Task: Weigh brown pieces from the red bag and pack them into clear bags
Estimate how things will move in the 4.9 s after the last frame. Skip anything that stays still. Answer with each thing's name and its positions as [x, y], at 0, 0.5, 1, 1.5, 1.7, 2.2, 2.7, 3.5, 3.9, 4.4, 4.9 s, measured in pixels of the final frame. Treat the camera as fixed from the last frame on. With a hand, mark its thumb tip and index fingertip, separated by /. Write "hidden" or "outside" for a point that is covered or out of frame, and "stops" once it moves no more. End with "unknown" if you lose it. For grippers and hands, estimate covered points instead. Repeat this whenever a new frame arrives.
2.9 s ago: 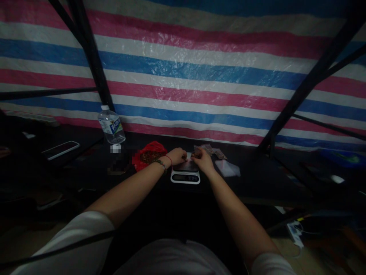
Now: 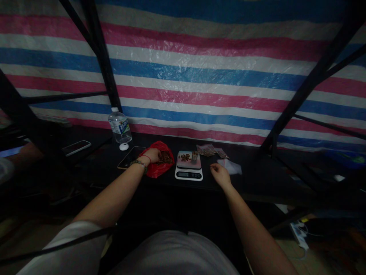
left hand: [160, 161]/[161, 160] [159, 157]/[162, 155] [172, 154]/[174, 153] [181, 158]/[186, 158] [167, 156]/[169, 158] [163, 160]/[165, 159] [162, 160]/[164, 160] [163, 163]/[165, 162] [162, 158]/[164, 158] [184, 158]/[186, 158] [186, 158]/[190, 159]

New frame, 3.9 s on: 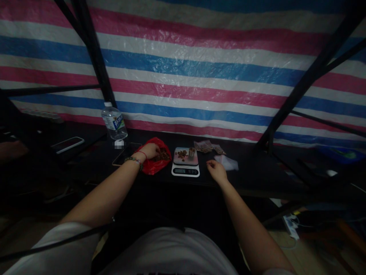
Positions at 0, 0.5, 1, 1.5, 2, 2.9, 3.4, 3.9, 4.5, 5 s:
small clear zip bag: hidden hidden hidden [221, 159] [222, 161] [209, 144] [216, 146] [221, 147] stops
left hand: [158, 155]/[160, 155] [180, 154]/[183, 154] [183, 155]/[187, 155] [164, 149]/[165, 149] [157, 156]/[157, 158] [163, 158]/[165, 156] [165, 158]/[168, 158] [164, 155]/[164, 154] [161, 151]/[166, 149] [165, 152]/[168, 150]
right hand: [208, 165]/[206, 164] [208, 165]/[206, 164] [208, 164]/[206, 164] [220, 161]/[222, 155] [226, 163]/[226, 163] [220, 136]/[212, 137] [219, 140]/[217, 140] [226, 142]/[223, 140] stops

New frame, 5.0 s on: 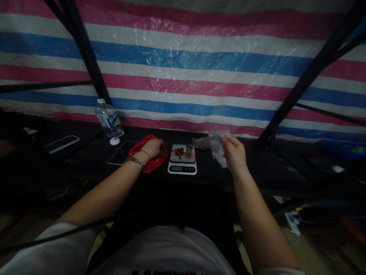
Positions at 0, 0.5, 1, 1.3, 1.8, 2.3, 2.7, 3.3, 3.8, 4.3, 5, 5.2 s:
small clear zip bag: [218, 144] [216, 144] [195, 148] [182, 151] [175, 157] [188, 141] [193, 140] [195, 140] [196, 139] stops
left hand: [161, 149]/[165, 147] [179, 156]/[180, 154] [180, 145]/[183, 143] [178, 148]/[178, 149] [175, 155]/[176, 156] [166, 160]/[170, 160] [166, 157]/[168, 158] [185, 156]/[186, 151] [185, 154]/[184, 146] [155, 153]/[153, 151] [159, 148]/[160, 149] [162, 151]/[162, 151]
right hand: [222, 138]/[220, 137] [221, 139]/[218, 138] [198, 151]/[196, 152] [189, 148]/[188, 145] [170, 163]/[168, 152] [197, 146]/[199, 141] [201, 144]/[202, 140] [204, 144]/[205, 141] [205, 143]/[206, 140] stops

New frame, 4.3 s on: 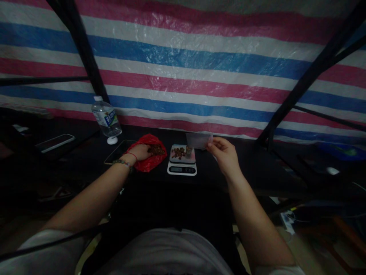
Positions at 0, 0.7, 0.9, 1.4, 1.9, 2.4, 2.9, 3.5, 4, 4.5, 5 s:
small clear zip bag: [199, 141] [199, 141] [199, 141] [201, 141] [201, 142] [202, 140] [203, 141] [177, 151] [173, 153] [176, 168] [176, 171]
left hand: [153, 154]/[151, 152] [157, 148]/[159, 149] [161, 152]/[161, 151] [157, 151]/[160, 150] [170, 147]/[175, 145] [182, 153]/[188, 152] [180, 149]/[183, 149] [170, 150]/[168, 142] [161, 150]/[158, 143] [178, 174]/[178, 173] [177, 170]/[176, 180]
right hand: [208, 145]/[209, 141] [208, 145]/[208, 141] [209, 145]/[209, 141] [210, 144]/[211, 141] [210, 145]/[211, 141] [212, 143]/[212, 140] [213, 144]/[213, 141] [186, 151]/[185, 151] [179, 158]/[182, 162] [173, 168]/[178, 171] [172, 177]/[177, 178]

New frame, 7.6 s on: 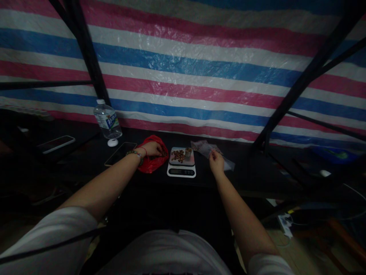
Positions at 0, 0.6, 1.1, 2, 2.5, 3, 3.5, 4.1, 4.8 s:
left hand: [162, 156]/[163, 155] [159, 152]/[160, 152] [179, 156]/[183, 157] [180, 151]/[183, 153] [171, 167]/[177, 166] [169, 155]/[172, 155] [161, 156]/[165, 155] [157, 153]/[161, 155] [157, 152]/[162, 152]
right hand: [211, 154]/[210, 150] [211, 154]/[210, 150] [211, 154]/[209, 150] [210, 154]/[209, 151] [210, 154]/[209, 151] [210, 155]/[209, 151] [209, 155]/[208, 151] [212, 157]/[211, 158] [214, 154]/[213, 153]

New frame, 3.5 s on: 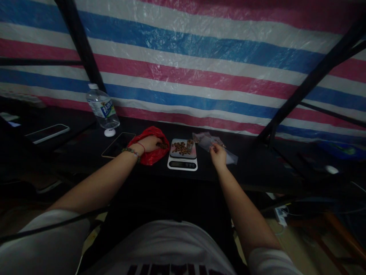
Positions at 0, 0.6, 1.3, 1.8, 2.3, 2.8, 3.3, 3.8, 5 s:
small clear measuring cup: [190, 146] [190, 146] [190, 146] [190, 146] [190, 146] [190, 146] [190, 146] [190, 146] [183, 153]
small clear zip bag: [206, 142] [208, 145] [211, 142] [209, 143] [209, 143] [209, 143] [202, 136] [172, 164] [171, 158]
left hand: [161, 148]/[165, 146] [157, 144]/[161, 146] [157, 144]/[162, 143] [177, 152]/[176, 148] [174, 147]/[175, 147] [159, 143]/[161, 141] [172, 150]/[174, 136] [175, 176]/[178, 158] [176, 168]/[174, 148]
right hand: [211, 148]/[211, 144] [214, 149]/[213, 151] [217, 147]/[216, 145] [216, 148]/[215, 146] [215, 147]/[214, 146] [215, 147]/[214, 146] [212, 141]/[211, 138] [173, 170]/[170, 162] [178, 162]/[180, 149]

